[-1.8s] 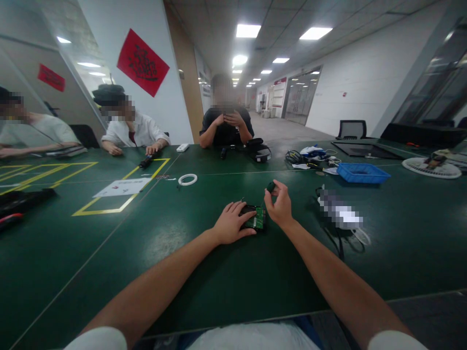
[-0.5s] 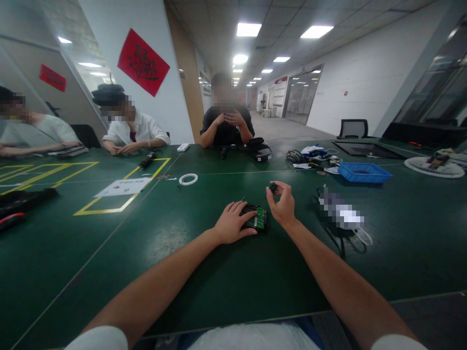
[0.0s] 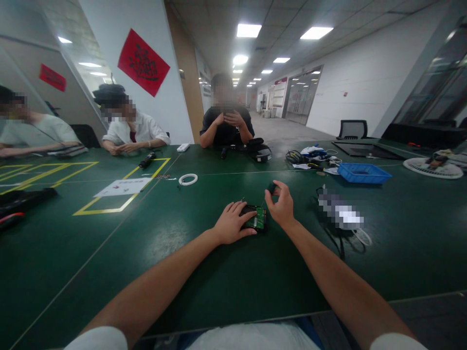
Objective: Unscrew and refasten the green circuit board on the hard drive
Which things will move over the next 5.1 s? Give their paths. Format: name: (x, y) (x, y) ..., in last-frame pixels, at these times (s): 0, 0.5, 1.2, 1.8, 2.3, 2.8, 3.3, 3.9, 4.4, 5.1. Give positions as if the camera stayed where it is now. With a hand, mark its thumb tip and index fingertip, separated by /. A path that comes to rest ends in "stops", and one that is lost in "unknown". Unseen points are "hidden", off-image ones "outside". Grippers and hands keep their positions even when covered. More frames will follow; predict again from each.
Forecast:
dark-handled screwdriver: (271, 191) (269, 191) (274, 189) (283, 208) (283, 208) (264, 202) (262, 202) (264, 202) (264, 203) (269, 200)
right hand: (267, 192)/(274, 181) (266, 193)/(273, 181) (271, 192)/(276, 179) (270, 202)/(272, 203) (269, 203)/(271, 203) (259, 197)/(258, 195) (258, 199)/(256, 198) (259, 198)/(257, 197) (260, 198)/(258, 197) (264, 196)/(263, 196)

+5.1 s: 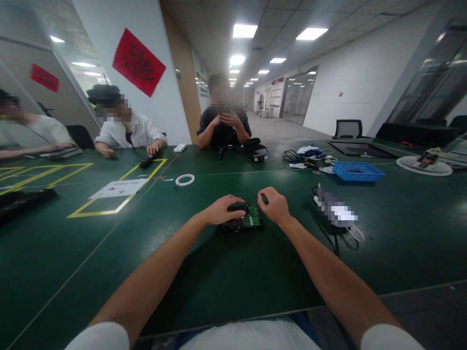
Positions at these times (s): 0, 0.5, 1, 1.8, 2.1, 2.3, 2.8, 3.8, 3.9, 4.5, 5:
dark-handled screwdriver: (265, 199) (264, 202) (262, 207) (261, 207) (261, 209) (261, 209) (261, 208) (262, 205) (262, 204) (276, 189) (267, 191)
left hand: (243, 215)/(247, 202) (242, 233)/(251, 213) (246, 225)/(249, 207) stops
right hand: (261, 195)/(259, 195) (260, 199)/(259, 201) (257, 206)/(257, 206) (256, 207)/(257, 208) (255, 208)/(257, 209) (254, 208)/(257, 209) (254, 207)/(257, 209) (255, 203)/(259, 205) (255, 202)/(259, 203) (271, 185)/(271, 183) (265, 192)/(265, 182)

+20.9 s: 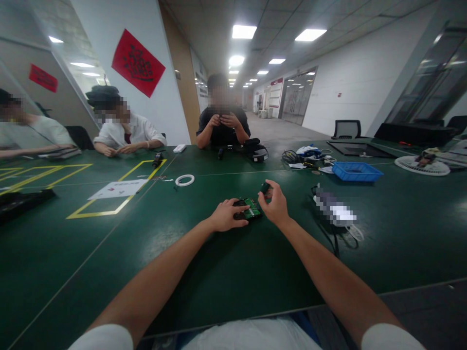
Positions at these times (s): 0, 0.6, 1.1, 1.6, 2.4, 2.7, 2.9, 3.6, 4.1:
dark-handled screwdriver: (264, 190) (262, 189) (266, 191) (266, 191) (275, 188) (276, 192) (274, 194) (273, 200) (272, 201)
left hand: (247, 224)/(249, 207) (247, 223)/(249, 207) (247, 223)/(249, 207) (247, 223)/(249, 207) (247, 223)/(247, 203) (249, 212)/(242, 195) (236, 194)/(238, 195) (237, 195)/(237, 196) (209, 193)/(211, 193)
right hand: (260, 193)/(266, 180) (260, 193)/(266, 181) (263, 193)/(267, 183) (261, 193)/(269, 181) (271, 189)/(275, 179) (273, 193)/(273, 185) (271, 195)/(272, 188) (270, 200)/(271, 196) (269, 203)/(271, 203)

